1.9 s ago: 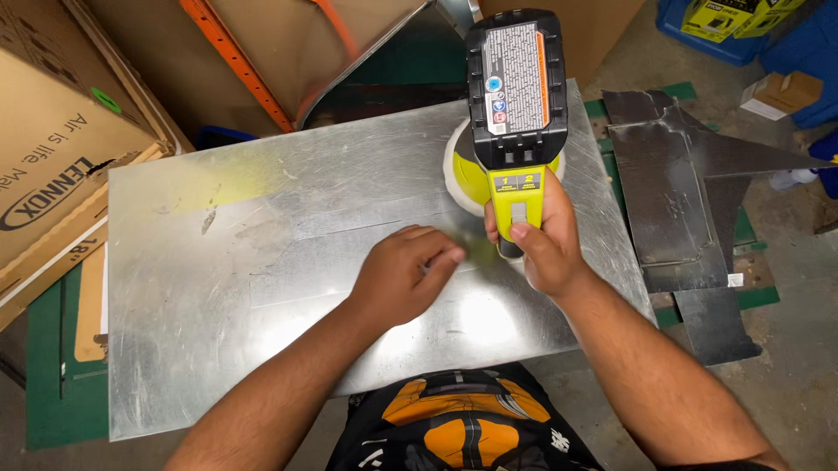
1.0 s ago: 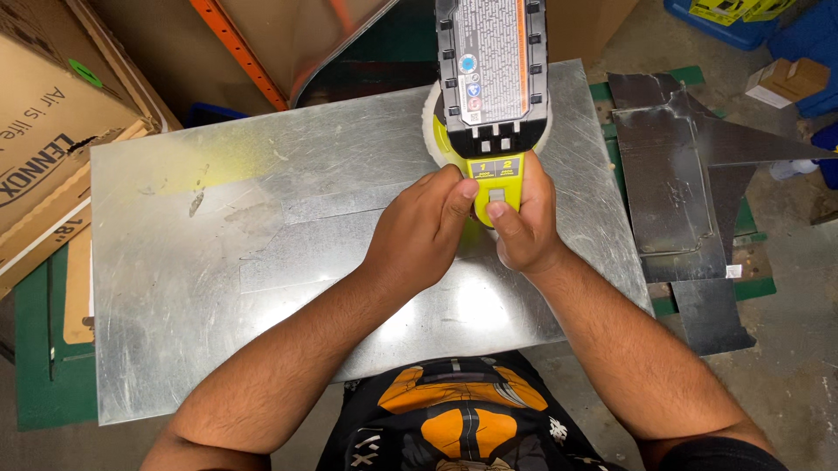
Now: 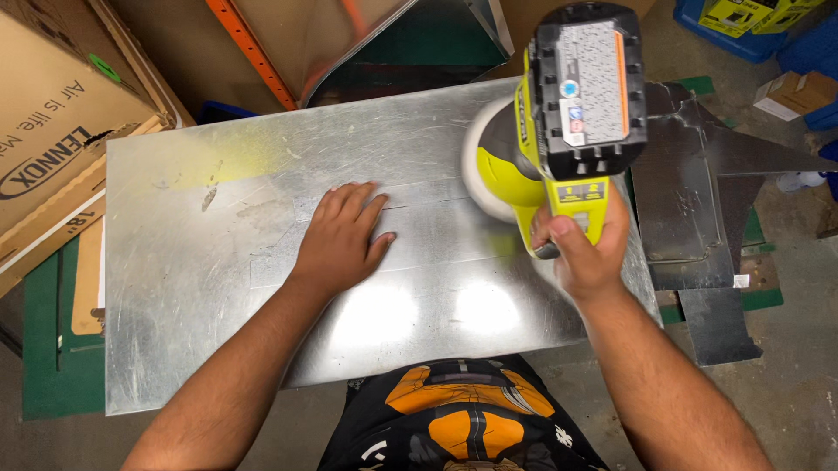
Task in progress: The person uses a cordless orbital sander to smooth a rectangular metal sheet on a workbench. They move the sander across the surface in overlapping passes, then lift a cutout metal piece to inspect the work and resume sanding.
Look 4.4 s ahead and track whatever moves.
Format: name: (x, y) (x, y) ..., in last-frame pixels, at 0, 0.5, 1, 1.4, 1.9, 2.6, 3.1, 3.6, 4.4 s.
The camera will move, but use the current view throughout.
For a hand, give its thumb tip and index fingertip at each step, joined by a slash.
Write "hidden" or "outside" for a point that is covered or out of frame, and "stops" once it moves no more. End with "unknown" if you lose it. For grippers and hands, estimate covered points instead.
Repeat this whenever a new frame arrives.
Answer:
lime green and black Ryobi cordless sander: (557, 141) (558, 173) (551, 199) (579, 227) (571, 185) (594, 176) (570, 180) (558, 163) (563, 179)
left hand: (391, 236)/(385, 198) (354, 245)/(341, 202) stops
right hand: (550, 218)/(560, 198) (564, 255)/(564, 235) (570, 286)/(567, 255) (626, 315)/(605, 273) (598, 249)/(594, 228) (616, 240)/(621, 226) (589, 239)/(594, 227) (580, 215)/(589, 208) (586, 237)/(593, 232)

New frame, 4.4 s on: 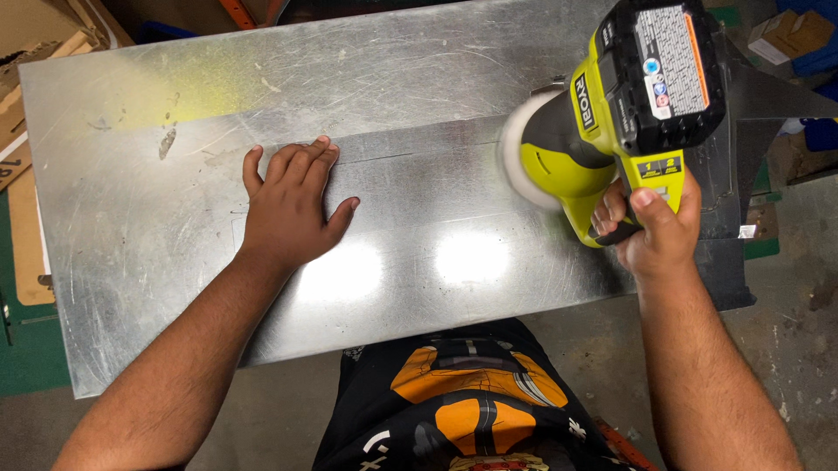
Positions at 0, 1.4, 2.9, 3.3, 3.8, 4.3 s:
lime green and black Ryobi cordless sander: (611, 123) (559, 119) (584, 122) (551, 128) (493, 134) (460, 141)
left hand: (355, 200)/(334, 151) (355, 200)/(334, 154) (355, 201)/(335, 155) (353, 200)/(335, 154) (332, 192)/(334, 155) (333, 195)/(333, 157)
right hand: (635, 193)/(638, 186) (580, 185)/(583, 175) (605, 191)/(607, 180) (573, 201)/(578, 187) (513, 207)/(518, 193) (473, 214)/(478, 198)

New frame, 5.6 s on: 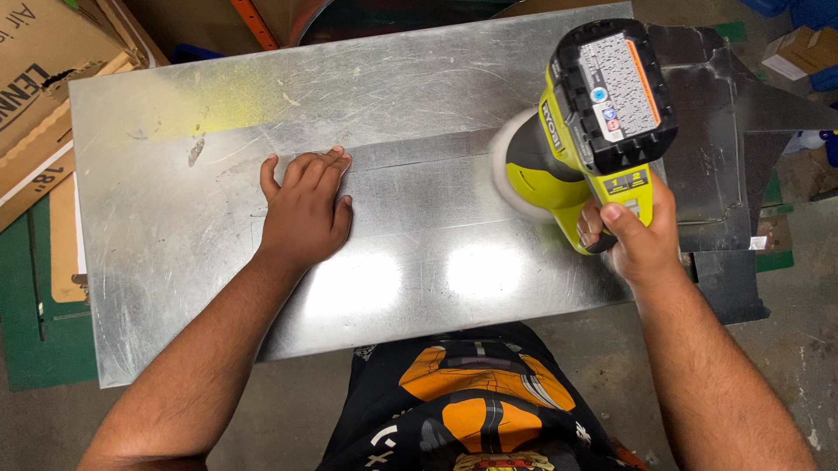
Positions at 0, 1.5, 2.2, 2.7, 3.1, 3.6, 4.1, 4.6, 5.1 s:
lime green and black Ryobi cordless sander: (583, 139) (603, 138) (510, 143) (453, 138) (439, 149) (513, 148) (569, 145) (599, 134) (526, 139)
right hand: (602, 206)/(604, 192) (627, 202)/(628, 193) (527, 209)/(535, 199) (466, 204)/(473, 192) (454, 218)/(459, 204) (528, 218)/(531, 205) (591, 211)/(593, 199) (619, 199)/(620, 186) (545, 205)/(551, 195)

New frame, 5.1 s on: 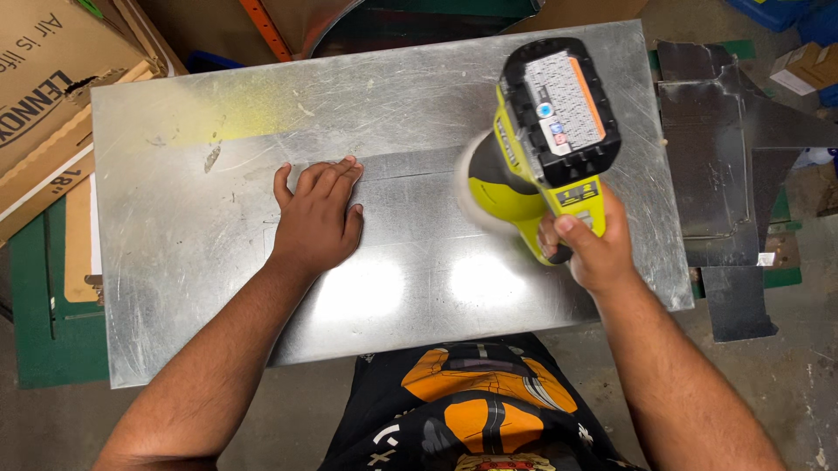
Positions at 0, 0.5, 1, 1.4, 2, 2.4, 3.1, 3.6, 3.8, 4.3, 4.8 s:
lime green and black Ryobi cordless sander: (540, 152) (471, 152) (447, 147) (450, 162) (526, 159) (582, 154) (558, 146) (474, 153) (450, 153) (490, 157) (565, 157)
right hand: (557, 217)/(563, 207) (483, 218)/(489, 206) (459, 213)/(464, 202) (466, 232)/(470, 217) (542, 225)/(546, 213) (599, 221)/(601, 208) (575, 210)/(580, 198) (487, 220)/(495, 209) (465, 218)/(471, 206) (507, 225)/(512, 211) (584, 226)/(585, 212)

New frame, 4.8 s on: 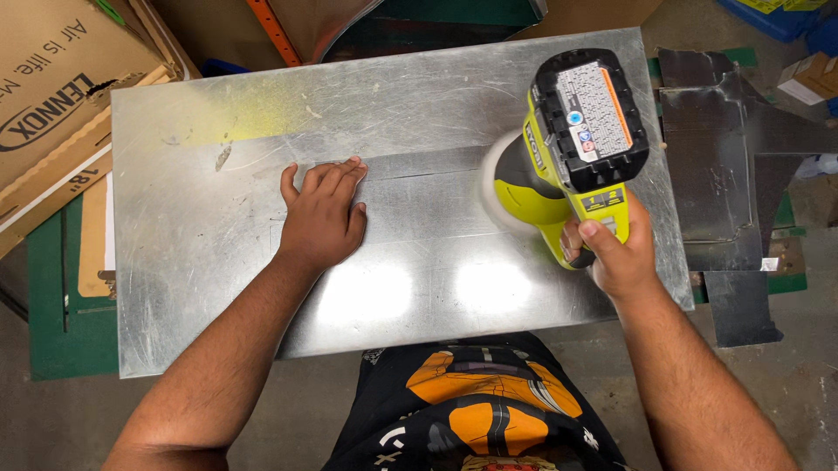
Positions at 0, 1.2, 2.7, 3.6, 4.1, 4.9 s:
lime green and black Ryobi cordless sander: (564, 157) (508, 160) (438, 156) (415, 164) (405, 157) (413, 162)
left hand: (361, 205)/(363, 172) (360, 206)/(363, 171) (355, 207)/(361, 171) (462, 257)/(456, 236) (446, 249)/(443, 225) (449, 241)/(438, 237)
right hand: (582, 224)/(584, 211) (525, 226)/(531, 213) (460, 222)/(466, 207) (421, 234)/(424, 207) (513, 208)/(534, 171) (508, 208)/(529, 168)

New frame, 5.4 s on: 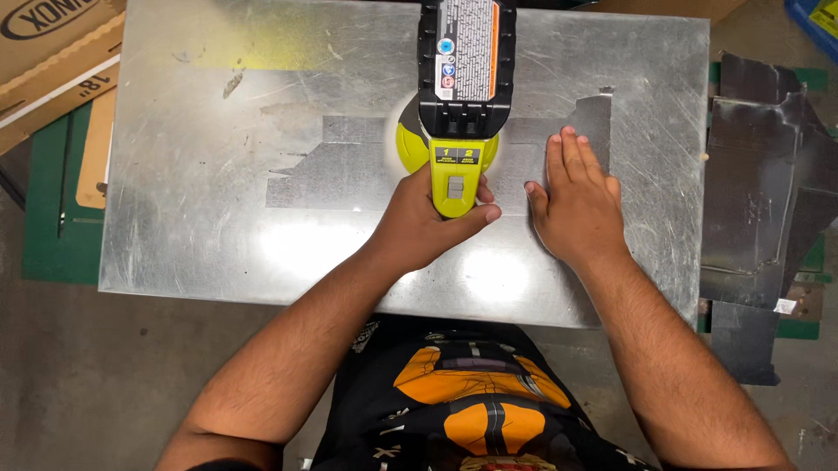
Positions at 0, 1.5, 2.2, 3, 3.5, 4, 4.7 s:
lime green and black Ryobi cordless sander: (457, 105) (356, 107) (384, 118) (444, 122) (337, 110) (270, 134) (317, 125)
left hand: (495, 212)/(481, 188) (393, 190)/(376, 188) (420, 201)/(408, 187) (471, 221)/(446, 226) (376, 197)/(355, 211) (321, 222)/(309, 230) (364, 216)/(348, 229)

